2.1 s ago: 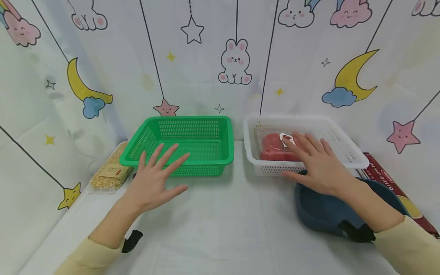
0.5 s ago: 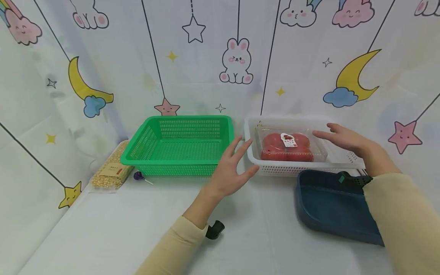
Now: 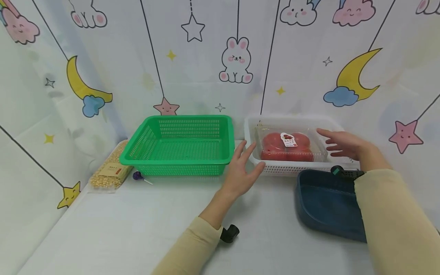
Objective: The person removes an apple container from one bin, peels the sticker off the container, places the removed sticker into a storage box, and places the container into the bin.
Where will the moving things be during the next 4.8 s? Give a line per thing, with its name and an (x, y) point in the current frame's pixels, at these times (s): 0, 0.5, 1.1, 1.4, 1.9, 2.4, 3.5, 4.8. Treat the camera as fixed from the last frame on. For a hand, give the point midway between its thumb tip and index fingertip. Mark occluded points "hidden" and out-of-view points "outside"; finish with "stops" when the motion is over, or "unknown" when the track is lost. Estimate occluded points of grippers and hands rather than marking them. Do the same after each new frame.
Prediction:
clear plastic container of red fruit: (288, 145) (288, 145) (288, 143) (289, 143) (292, 137) (297, 126) (256, 139) (238, 185)
white fruit label sticker: (289, 140) (289, 140) (286, 138) (286, 137) (291, 126) (297, 114) (257, 127) (237, 172)
left hand: (262, 153) (261, 155) (261, 156) (261, 156) (261, 156) (259, 155) (205, 136) (191, 178)
right hand: (322, 133) (319, 140) (316, 139) (316, 136) (322, 127) (330, 118) (298, 131) (281, 170)

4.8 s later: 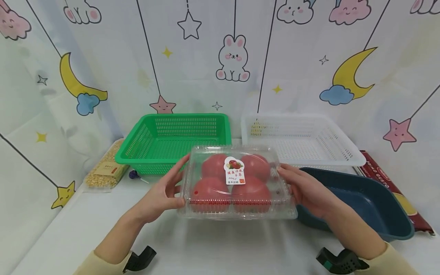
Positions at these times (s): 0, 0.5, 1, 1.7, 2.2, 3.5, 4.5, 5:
clear plastic container of red fruit: (235, 183) (235, 196) (233, 200) stops
white fruit label sticker: (234, 171) (235, 185) (233, 189) stops
left hand: (188, 177) (190, 190) (191, 194) (193, 194) (194, 182) (203, 188) (204, 188) unknown
right hand: (278, 169) (275, 181) (270, 186) (268, 187) (280, 170) (234, 171) (229, 181) (230, 181)

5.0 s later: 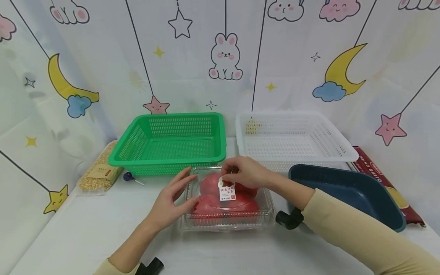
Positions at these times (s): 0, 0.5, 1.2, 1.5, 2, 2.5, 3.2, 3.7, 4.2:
white fruit label sticker: (227, 189) (227, 189) (227, 187) (229, 187) (237, 179) (277, 181) (308, 196) (302, 198) (300, 195)

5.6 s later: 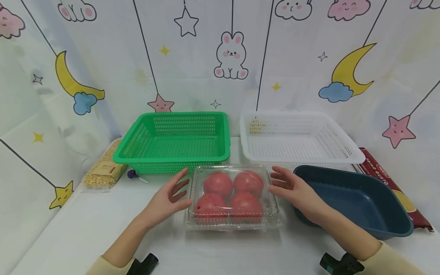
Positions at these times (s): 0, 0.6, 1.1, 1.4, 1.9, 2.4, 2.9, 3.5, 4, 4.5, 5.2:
clear plastic container of red fruit: (231, 197) (231, 197) (232, 197) (233, 196) (233, 196) (234, 196) (238, 184) (226, 153) (210, 135) (192, 129) (180, 127)
left hand: (190, 185) (190, 193) (192, 195) (192, 193) (190, 192) (178, 182) (161, 168) (148, 164) stops
right hand: (272, 178) (264, 186) (266, 187) (269, 186) (271, 184) (273, 185) (281, 173) (265, 145) (245, 126) (224, 118) (203, 119)

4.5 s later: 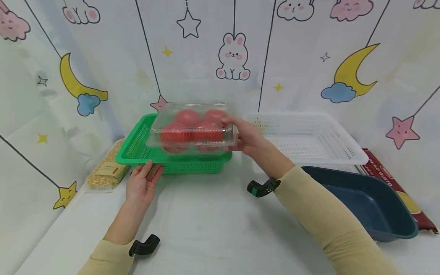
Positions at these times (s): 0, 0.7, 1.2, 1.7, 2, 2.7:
clear plastic container of red fruit: (195, 130) (183, 128) (180, 134) (179, 136) (177, 136) (172, 138)
right hand: (226, 119) (205, 119) (205, 125) (203, 129) stops

